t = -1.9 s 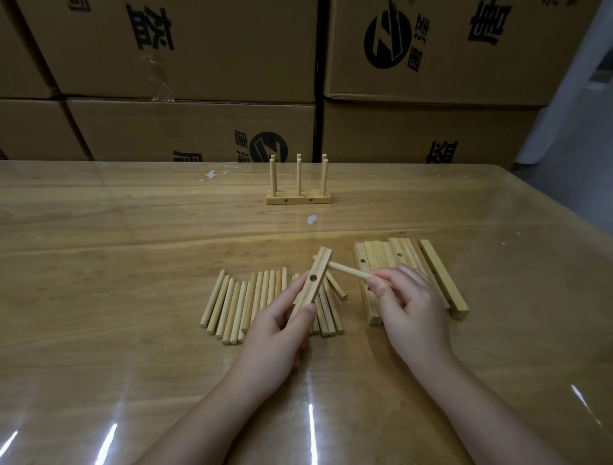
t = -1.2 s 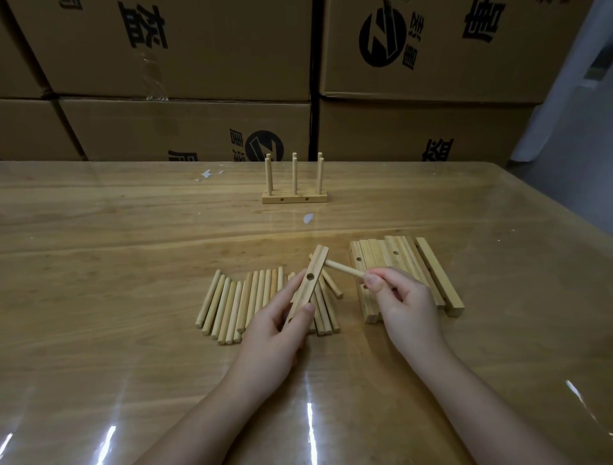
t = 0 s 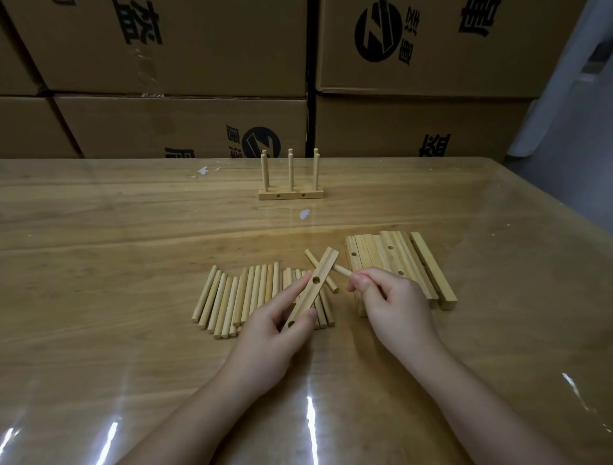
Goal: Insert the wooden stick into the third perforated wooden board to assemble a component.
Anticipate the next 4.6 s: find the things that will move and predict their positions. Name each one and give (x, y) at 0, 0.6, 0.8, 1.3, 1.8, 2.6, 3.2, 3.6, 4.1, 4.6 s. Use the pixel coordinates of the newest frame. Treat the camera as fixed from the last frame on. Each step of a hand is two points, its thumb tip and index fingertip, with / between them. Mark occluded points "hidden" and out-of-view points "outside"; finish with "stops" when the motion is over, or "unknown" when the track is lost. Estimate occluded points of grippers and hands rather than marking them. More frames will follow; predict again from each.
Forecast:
perforated wooden bar: (306, 293) (303, 294) (302, 292) (303, 296) (305, 297) (285, 286) (273, 283) (272, 281) (278, 280) (281, 282)
round wooden stick: (353, 275) (351, 276) (350, 275) (350, 280) (353, 281) (315, 232) (268, 214) (274, 213) (291, 212) (296, 212)
left hand: (318, 309)/(318, 267) (315, 315)/(316, 267) (314, 309)/(314, 269) (312, 316)/(318, 273) (317, 321)/(319, 274) (285, 290)/(294, 258) (267, 278)/(295, 271) (261, 276)/(296, 281) (270, 275)/(299, 270) (269, 277)/(293, 275)
right hand: (354, 274)/(342, 288) (348, 274)/(337, 285) (344, 280)/(347, 283) (347, 278)/(344, 295) (353, 273)/(355, 304) (339, 280)/(337, 258) (317, 305)/(322, 276) (317, 306)/(320, 284) (316, 304)/(319, 280) (319, 303)/(329, 286)

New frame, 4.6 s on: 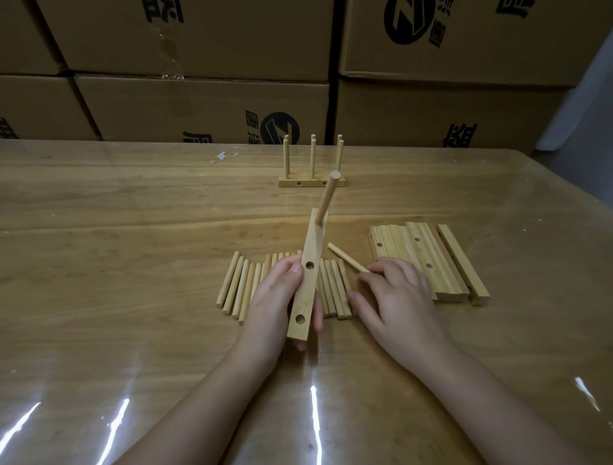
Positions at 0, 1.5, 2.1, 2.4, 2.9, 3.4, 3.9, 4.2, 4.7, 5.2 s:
perforated wooden bar: (309, 269) (292, 252) (299, 255) (297, 255) (309, 261) (313, 264) (313, 268) (314, 271) stops
round wooden stick: (328, 197) (305, 184) (324, 188) (325, 190) (340, 197) (351, 206) (350, 212) (354, 217) (359, 225) (362, 230)
round wooden stick: (350, 260) (353, 246) (339, 258) (339, 261) (348, 264) (353, 265) (354, 268) (355, 269) (359, 273) (360, 276)
left hand: (299, 264)/(321, 264) (283, 259)/(293, 238) (291, 263)/(302, 240) (291, 262)/(302, 240) (310, 270)/(333, 259) (321, 276)/(338, 263) (322, 278)/(322, 283) (322, 280)/(323, 284) (326, 285)/(324, 281) (326, 285)/(319, 275)
right hand: (346, 293)/(354, 276) (371, 269)/(384, 260) (357, 278)/(357, 264) (360, 276)/(352, 257) (366, 268)/(354, 248) (375, 265)/(361, 254) (374, 272)/(361, 260) (377, 277)/(363, 265) (377, 277)/(363, 269) (375, 277)/(360, 272)

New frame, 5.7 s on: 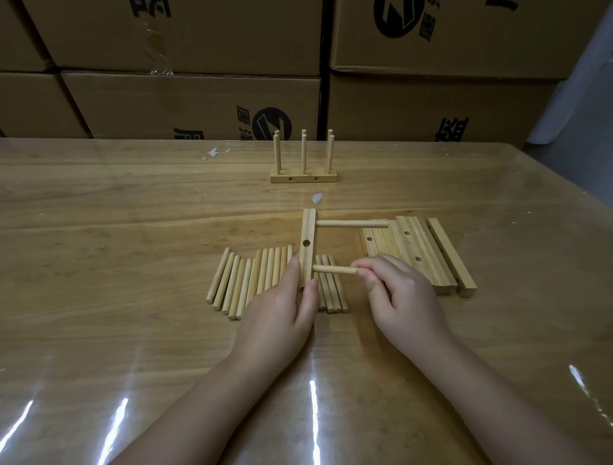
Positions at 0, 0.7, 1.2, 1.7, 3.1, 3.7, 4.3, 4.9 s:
perforated wooden bar: (306, 268) (314, 269) (315, 272) (317, 273) (310, 270) (294, 259) (294, 260) (304, 253)
round wooden stick: (352, 223) (368, 229) (368, 234) (369, 237) (362, 236) (315, 196) (324, 199) (334, 189)
round wooden stick: (351, 270) (356, 276) (357, 281) (358, 283) (354, 279) (317, 236) (327, 241) (333, 237)
left hand: (317, 281)/(310, 259) (324, 287)/(323, 245) (324, 288)/(314, 247) (327, 291)/(316, 245) (319, 279)/(315, 253) (287, 260)/(306, 268) (291, 257)/(312, 250) (299, 253)/(320, 242)
right hand: (361, 267)/(349, 264) (345, 275)/(344, 272) (346, 277)/(339, 276) (347, 278)/(336, 281) (344, 272)/(336, 262) (333, 307)/(328, 258) (338, 305)/(324, 270) (340, 297)/(334, 269)

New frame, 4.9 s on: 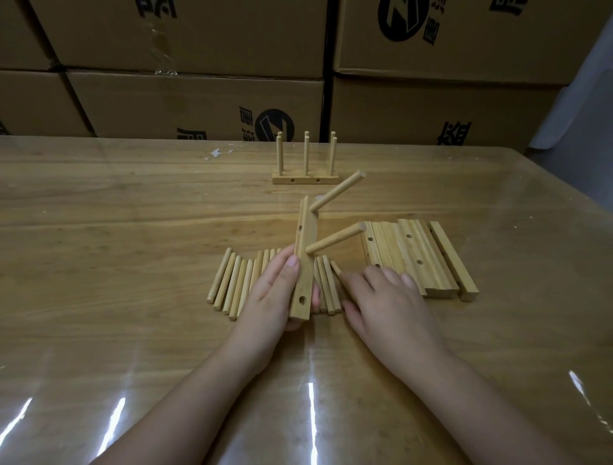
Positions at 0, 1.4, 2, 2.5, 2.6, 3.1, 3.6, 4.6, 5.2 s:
perforated wooden bar: (306, 254) (278, 249) (281, 260) (287, 264) (288, 265) (297, 267) (301, 259) stops
round wooden stick: (337, 191) (252, 182) (254, 196) (272, 199) (276, 200) (296, 204) (298, 191) (308, 197) (313, 198)
round wooden stick: (335, 239) (303, 210) (307, 221) (320, 230) (323, 232) (337, 241) (333, 228) (334, 232) (337, 233)
round wooden stick: (344, 281) (370, 262) (371, 264) (373, 266) (373, 267) (370, 272) (367, 265) (362, 269) (361, 272)
left hand: (301, 254)/(321, 244) (298, 256)/(310, 256) (308, 273)/(312, 258) (313, 279)/(315, 263) (314, 281)/(316, 265) (320, 287)/(319, 270) (322, 275)/(324, 271) (314, 274)/(321, 269) (313, 272)/(324, 264)
right hand: (341, 299)/(335, 271) (365, 259)/(353, 258) (359, 261)/(352, 263) (358, 262)/(354, 270) (359, 263)/(355, 271) (351, 269)/(350, 280) (362, 254)/(354, 259) (381, 249)/(370, 255) (379, 254)/(368, 252)

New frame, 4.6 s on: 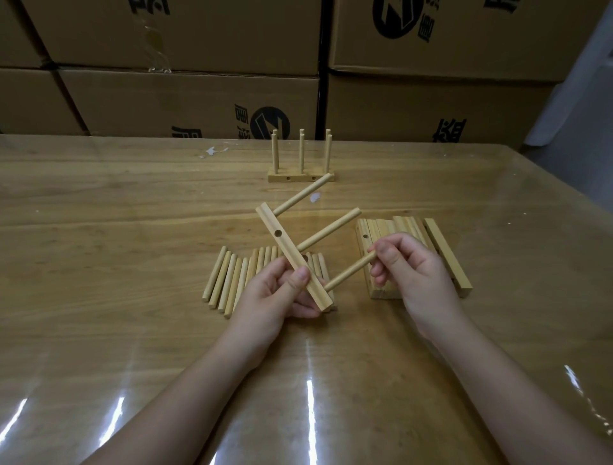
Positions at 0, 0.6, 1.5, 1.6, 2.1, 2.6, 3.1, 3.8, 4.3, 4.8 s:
perforated wooden bar: (294, 256) (295, 255) (293, 256) (292, 255) (301, 261) (304, 268) (311, 272) (325, 278) (327, 285) (283, 254)
round wooden stick: (303, 195) (308, 196) (306, 195) (305, 195) (326, 202) (356, 221) (364, 228) (384, 243) (385, 247) (267, 184)
round wooden stick: (329, 229) (332, 231) (329, 233) (329, 232) (343, 239) (354, 262) (360, 270) (374, 287) (377, 291) (302, 214)
round wooden stick: (356, 267) (356, 270) (354, 270) (353, 271) (359, 282) (345, 312) (351, 320) (355, 337) (362, 343) (342, 247)
left hand: (309, 272)/(316, 266) (307, 270)/(319, 261) (306, 271)/(314, 268) (307, 270)/(315, 267) (306, 274)/(319, 279) (299, 267)/(326, 284) (304, 267)/(318, 303) (314, 270)/(331, 270) (317, 283)/(331, 268) (298, 260)/(300, 252)
right hand: (376, 246)/(365, 252) (373, 251)/(363, 250) (369, 256)/(361, 260) (369, 256)/(361, 261) (411, 223)/(384, 227) (362, 264)/(351, 266) (369, 260)/(363, 282) (391, 240)/(377, 232) (386, 246)/(372, 243) (350, 262)/(344, 262)

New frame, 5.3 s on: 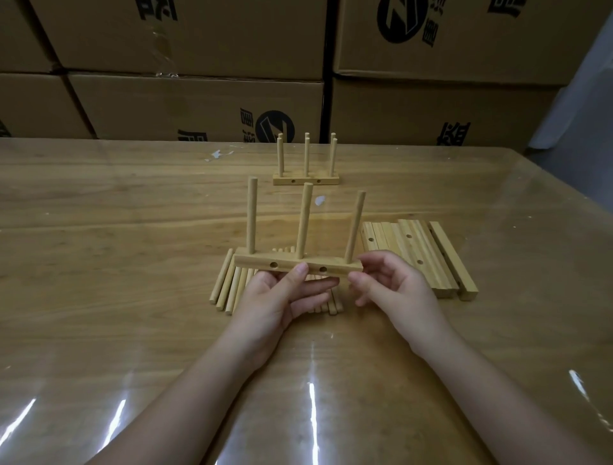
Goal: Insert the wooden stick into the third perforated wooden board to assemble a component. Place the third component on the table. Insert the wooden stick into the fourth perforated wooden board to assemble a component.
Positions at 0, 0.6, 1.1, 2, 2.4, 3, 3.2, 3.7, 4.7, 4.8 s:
perforated wooden bar: (299, 265) (304, 268) (321, 224) (302, 189) (303, 183) stops
round wooden stick: (252, 215) (274, 215) (285, 184) (275, 165) (278, 160) stops
round wooden stick: (304, 221) (325, 228) (328, 188) (303, 165) (304, 161) stops
round wooden stick: (355, 226) (369, 242) (370, 194) (331, 166) (331, 162) stops
perforated wooden bar: (453, 258) (453, 258) (453, 258) (453, 258) (453, 258) (453, 258) (453, 258) (458, 257) (312, 265) (306, 262)
left hand: (305, 264)/(322, 260) (309, 270)/(320, 260) (317, 276)/(321, 273) (312, 272)/(320, 278) (314, 274)/(321, 280) (314, 277)/(319, 282) (315, 277)/(323, 283) (320, 280)/(324, 287) (322, 272)/(333, 265) (315, 268)/(329, 262)
right hand: (347, 276)/(351, 257) (353, 282)/(351, 269) (366, 233)/(367, 218) (335, 189)/(334, 185) (337, 182)/(340, 176) (378, 219)/(378, 208) (443, 235)/(442, 223) (462, 261)/(466, 281) (346, 267)/(321, 276) (368, 257)/(345, 270)

